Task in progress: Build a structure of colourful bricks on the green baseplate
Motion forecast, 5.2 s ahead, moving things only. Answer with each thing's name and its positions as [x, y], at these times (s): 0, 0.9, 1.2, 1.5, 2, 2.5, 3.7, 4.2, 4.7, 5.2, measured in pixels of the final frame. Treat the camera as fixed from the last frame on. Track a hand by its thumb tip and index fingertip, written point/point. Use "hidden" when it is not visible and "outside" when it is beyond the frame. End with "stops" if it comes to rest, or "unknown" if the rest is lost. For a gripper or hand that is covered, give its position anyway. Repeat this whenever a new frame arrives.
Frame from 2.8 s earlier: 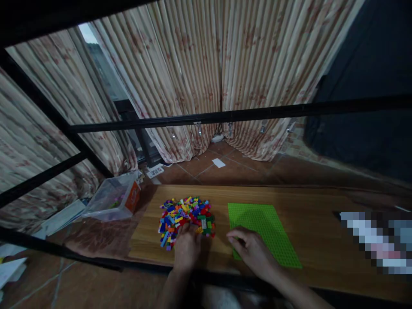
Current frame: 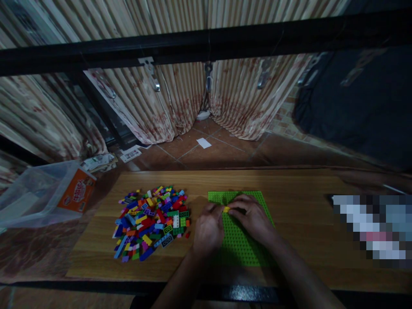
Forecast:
dark green brick: hidden hidden hidden hidden hidden hidden [215, 219] [237, 206] [235, 206] [234, 205]
left hand: [219, 213]/[226, 209] [218, 216]/[225, 208] [218, 218]/[224, 207] [217, 223]/[223, 207] [218, 218]/[225, 209] [217, 216]/[221, 203] [213, 218]/[220, 214] [214, 212]/[219, 200] [220, 215]/[227, 203] [222, 217]/[228, 203]
right hand: [230, 210]/[227, 209] [228, 209]/[225, 209] [228, 209]/[224, 208] [228, 209]/[224, 209] [228, 209]/[225, 206] [229, 212]/[226, 206] [218, 224]/[211, 216] [243, 206]/[239, 204] [240, 206]/[237, 203] [239, 207]/[235, 204]

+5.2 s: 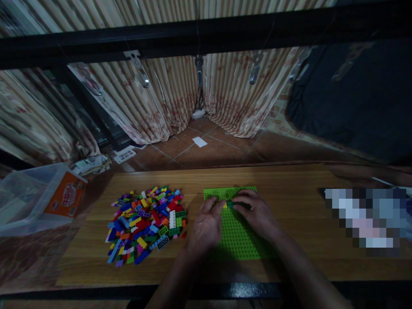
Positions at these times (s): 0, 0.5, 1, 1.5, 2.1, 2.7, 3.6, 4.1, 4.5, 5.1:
dark green brick: hidden hidden hidden hidden hidden [176, 235] [178, 227] [222, 198] [211, 213] [182, 238]
left hand: [218, 216]/[224, 201] [223, 220]/[228, 204] [223, 222]/[228, 205] [226, 224]/[229, 206] [188, 204]/[192, 190] [148, 201]/[150, 193] [154, 200]/[157, 193] [183, 203]/[186, 195] [173, 196]/[174, 189] [124, 204]/[127, 196]
right hand: [235, 205]/[231, 202] [235, 205]/[231, 202] [235, 205]/[231, 203] [235, 206]/[232, 204] [210, 215]/[208, 212] [185, 226]/[181, 225] [183, 229]/[179, 226] [227, 203]/[223, 197] [215, 217]/[212, 213] [184, 235]/[181, 233]

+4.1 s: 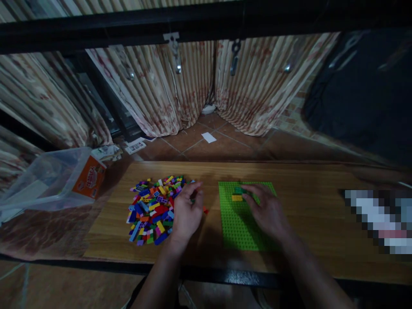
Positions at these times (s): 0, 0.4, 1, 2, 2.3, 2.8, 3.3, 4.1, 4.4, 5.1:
dark green brick: [239, 190] [227, 203] [198, 223] stops
small orange brick: hidden hidden hidden hidden hidden [172, 197] [208, 201] [234, 197] [259, 196] [254, 197]
small purple brick: hidden hidden hidden hidden hidden hidden [204, 200] [224, 202] [227, 203] [229, 201]
left hand: [201, 191]/[204, 184] [192, 184]/[192, 177] [145, 188]/[147, 181] [158, 201]/[162, 201] [161, 198]/[163, 199] [171, 196]/[172, 192] [207, 205]/[208, 198] [227, 205]/[228, 202] [229, 205]/[230, 201] [230, 206]/[233, 200]
right hand: [244, 194]/[240, 189] [232, 208]/[228, 203] [201, 221]/[198, 220] [202, 218]/[198, 217] [203, 217]/[198, 217] [203, 215]/[198, 211] [209, 206]/[206, 198] [236, 199]/[231, 194] [261, 197]/[258, 192] [256, 199]/[250, 197]

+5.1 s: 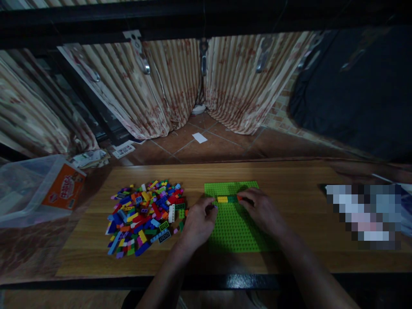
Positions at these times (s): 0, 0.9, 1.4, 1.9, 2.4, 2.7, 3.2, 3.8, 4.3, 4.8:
dark green brick: [182, 227] [182, 227] [182, 227] [182, 227] [182, 227] [184, 231] [219, 209] stops
small purple brick: [214, 203] [215, 204] [215, 205] [201, 202] [172, 195] [174, 202] [170, 215] hidden hidden hidden
left hand: [215, 209]/[218, 202] [215, 210]/[220, 204] [215, 209]/[219, 204] [203, 204]/[204, 200] [174, 197]/[173, 195] [175, 204]/[180, 199] [166, 219]/[178, 215] [210, 217]/[216, 210] [217, 215]/[219, 208] [218, 215]/[220, 210]
right hand: [241, 200]/[236, 198] [240, 200]/[236, 198] [244, 200]/[241, 194] [219, 214]/[213, 211] [189, 237]/[182, 227] [185, 238]/[176, 230] [218, 214]/[218, 204] [226, 213]/[226, 205] [225, 213]/[223, 208] [227, 207]/[223, 211]

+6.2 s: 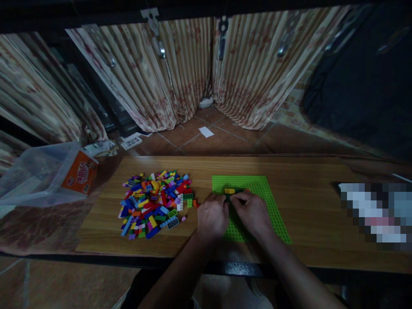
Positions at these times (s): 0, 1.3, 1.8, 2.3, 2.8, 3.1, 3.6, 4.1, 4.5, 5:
left hand: [224, 204]/[226, 205] [227, 206]/[226, 193] [229, 206]/[225, 193] [231, 203]/[226, 191] [230, 203]/[226, 190] [231, 206]/[226, 190] [221, 199]/[225, 196] [223, 197]/[227, 200] stops
right hand: [234, 196]/[229, 201] [234, 191]/[228, 187] [234, 193]/[228, 190] [233, 190]/[227, 190] [233, 190]/[227, 188] [234, 193]/[228, 186] [236, 198]/[233, 201] [233, 196]/[230, 201] stops

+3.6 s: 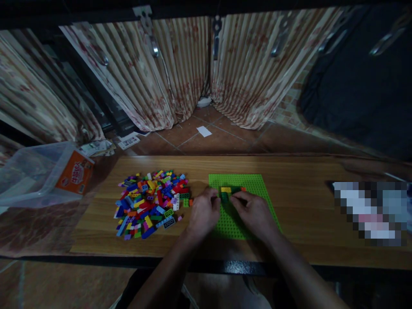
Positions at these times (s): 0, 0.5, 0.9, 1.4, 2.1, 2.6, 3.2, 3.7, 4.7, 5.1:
light blue brick: hidden hidden hidden hidden hidden hidden hidden [168, 222] [230, 204] [229, 206]
left hand: [217, 199]/[221, 196] [219, 197]/[223, 200] [218, 196]/[223, 199] [217, 196]/[222, 199] [216, 197]/[222, 201] [162, 175]/[164, 177] [140, 183]/[144, 183] [152, 182]/[153, 185] [216, 202]/[221, 199] [216, 205]/[221, 201]
right hand: [232, 197]/[230, 201] [229, 196]/[226, 201] [229, 194]/[226, 200] [229, 194]/[226, 199] [233, 193]/[229, 200] [204, 215]/[200, 216] [170, 228]/[165, 226] [171, 222]/[167, 223] [234, 204]/[231, 203] [231, 210]/[228, 207]

